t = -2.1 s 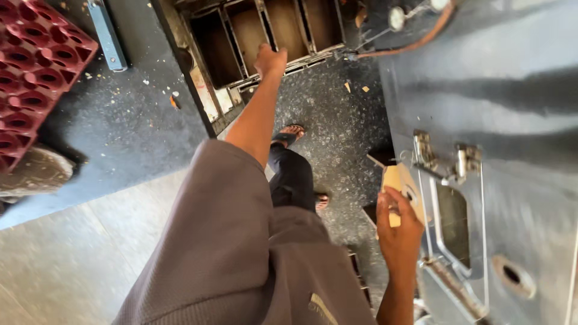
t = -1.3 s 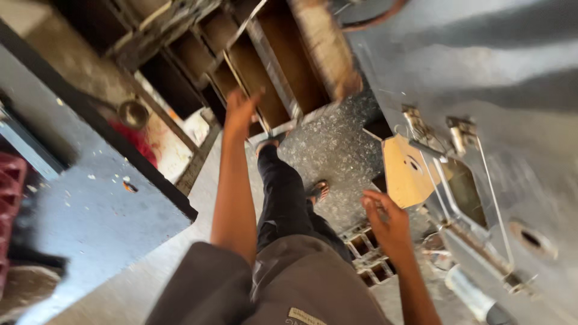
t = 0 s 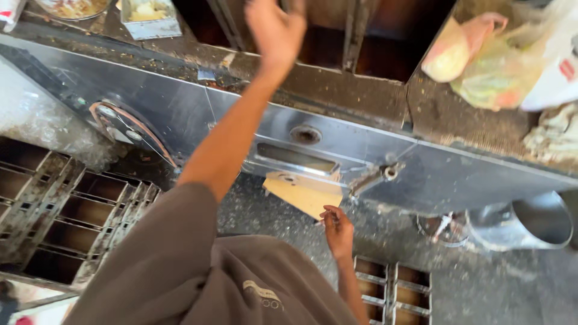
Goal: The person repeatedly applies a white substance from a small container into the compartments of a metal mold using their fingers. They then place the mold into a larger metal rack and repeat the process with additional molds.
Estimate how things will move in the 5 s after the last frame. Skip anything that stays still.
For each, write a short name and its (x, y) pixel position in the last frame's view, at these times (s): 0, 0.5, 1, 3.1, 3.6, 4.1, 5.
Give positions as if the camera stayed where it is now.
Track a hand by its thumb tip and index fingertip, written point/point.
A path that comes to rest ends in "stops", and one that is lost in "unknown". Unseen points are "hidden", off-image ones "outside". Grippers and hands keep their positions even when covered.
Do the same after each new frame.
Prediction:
four-compartment metal loaf mold: (312, 23) (311, 16) (282, 9) hidden (313, 26) (315, 29) (316, 24)
left hand: (297, 0)/(276, 4) (318, 28)/(308, 16) (198, 54)/(190, 44) unknown
right hand: (327, 216)/(326, 209) (323, 189)/(321, 184) (231, 32)/(230, 17) (250, 78)/(251, 67) (277, 82)/(276, 76) (298, 102)/(298, 98) (363, 99)/(369, 86)

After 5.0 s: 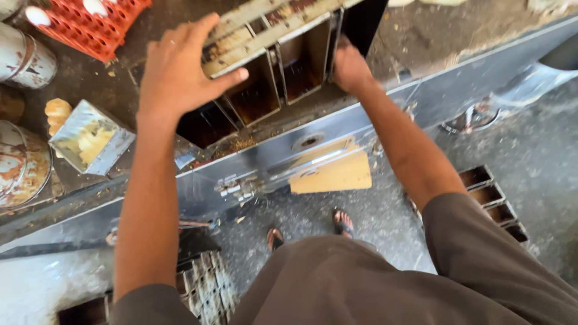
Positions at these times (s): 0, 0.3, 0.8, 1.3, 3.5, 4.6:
four-compartment metal loaf mold: (271, 68) (244, 75) (257, 60) (279, 51) (310, 83) (299, 65)
left hand: (242, 78)/(213, 17) (231, 84)/(198, 29) (238, 74)/(206, 20) (247, 84)/(210, 20) (264, 78)/(247, 41) (267, 67)/(241, 19)
right hand: (332, 68)/(330, 52) (342, 44)/(336, 45) outside (303, 18)/(293, 11) (217, 124)/(216, 125) (296, 59)/(290, 50)

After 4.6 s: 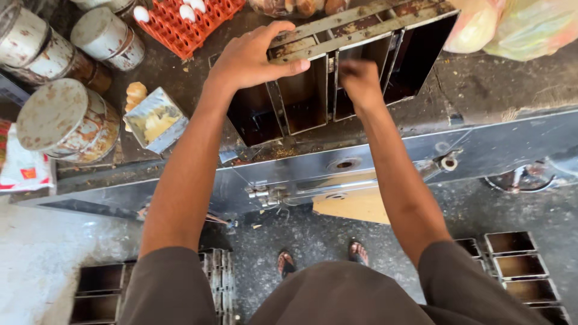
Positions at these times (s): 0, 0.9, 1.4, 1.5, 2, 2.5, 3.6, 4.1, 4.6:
four-compartment metal loaf mold: (332, 74) (332, 79) (321, 81) (320, 79) (325, 78) (321, 78) (324, 77) (322, 73) (321, 78)
left hand: (304, 75)/(289, 32) (297, 72)/(286, 39) (293, 70)/(281, 38) (293, 69)/(277, 36) (306, 57)/(285, 35) (305, 55)/(290, 24) (299, 59)/(290, 26) (304, 62)/(293, 24) (297, 64)/(293, 23)

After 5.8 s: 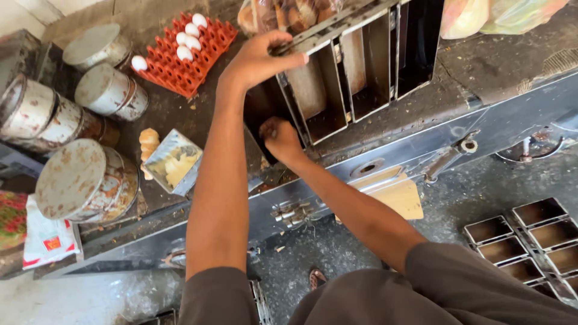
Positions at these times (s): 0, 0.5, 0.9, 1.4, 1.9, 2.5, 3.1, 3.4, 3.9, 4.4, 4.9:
four-compartment metal loaf mold: (339, 72) (344, 74) (348, 65) (342, 79) (340, 81) (341, 78) (344, 77) (345, 77) (348, 72) (346, 69) (340, 69)
left hand: (301, 62)/(291, 40) (310, 55)/(293, 35) (315, 58)/(296, 35) (314, 64)/(289, 44) (316, 65)/(289, 42) (316, 64)/(291, 44) (320, 59)/(296, 45) (322, 60)/(296, 43) (329, 59)/(301, 39) (329, 60)/(302, 37) (322, 60)/(294, 38)
right hand: (269, 130)/(262, 128) (317, 113)/(309, 100) (289, 90)/(294, 90) (358, 63)/(352, 53) (344, 62)/(344, 53) (391, 73)/(392, 64) (387, 82)/(376, 67) (381, 51)/(378, 39) (373, 55)/(368, 45) (371, 26)/(370, 19) (362, 51)/(353, 47)

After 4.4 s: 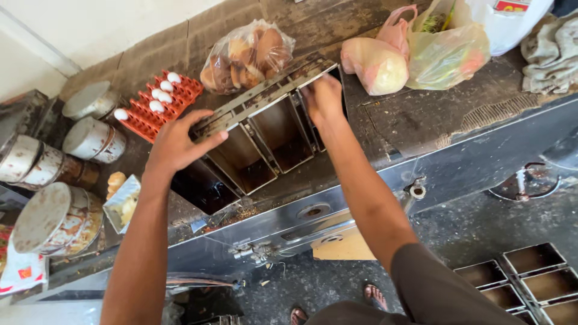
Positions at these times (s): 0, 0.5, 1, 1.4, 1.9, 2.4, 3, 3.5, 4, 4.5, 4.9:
four-compartment metal loaf mold: (253, 140) (247, 140) (258, 127) (255, 128) (257, 176) (296, 211) outside outside outside outside outside
left hand: (225, 138)/(210, 115) (220, 138)/(203, 115) (228, 131)/(210, 100) (224, 131)/(202, 93) (216, 206)/(218, 192) (269, 239)/(262, 207) (375, 321)/(390, 293) outside outside outside outside
right hand: (311, 82)/(308, 77) (285, 115)/(278, 110) (294, 169)/(282, 166) (323, 200)/(307, 197) (397, 178)/(380, 173) (514, 256)/(492, 253) outside outside outside outside outside

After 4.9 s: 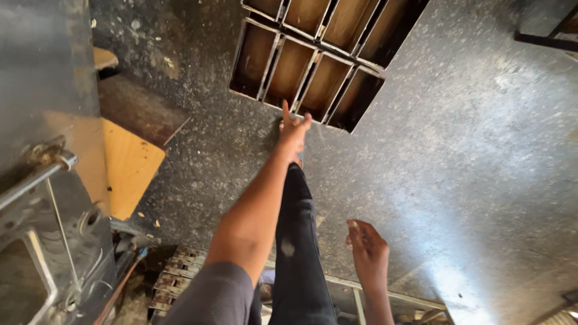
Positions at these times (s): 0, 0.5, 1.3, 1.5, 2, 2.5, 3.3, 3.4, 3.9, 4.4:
four-compartment metal loaf mold: (305, 77) (116, 131) (116, 131) (116, 131) (116, 131) (116, 131) (116, 131) (116, 131) (116, 131) hidden
four-compartment metal loaf mold: (116, 311) (116, 311) (116, 311) (116, 311) (116, 311) (121, 292) outside outside outside outside
left hand: (307, 116)/(281, 104) (227, 140)/(196, 119) (127, 244)/(130, 240) (130, 267)/(135, 261) (151, 235)/(161, 236) (161, 222)/(167, 225) (20, 245)/(46, 223) outside/(9, 231) outside outside
right hand: (350, 228)/(348, 223) (328, 214)/(326, 208) (78, 315)/(82, 304) (85, 321)/(89, 310) (105, 269)/(109, 258) (134, 225)/(137, 216) (87, 152)/(92, 142) (87, 144)/(96, 134) (61, 127)/(77, 121) outside/(9, 183)

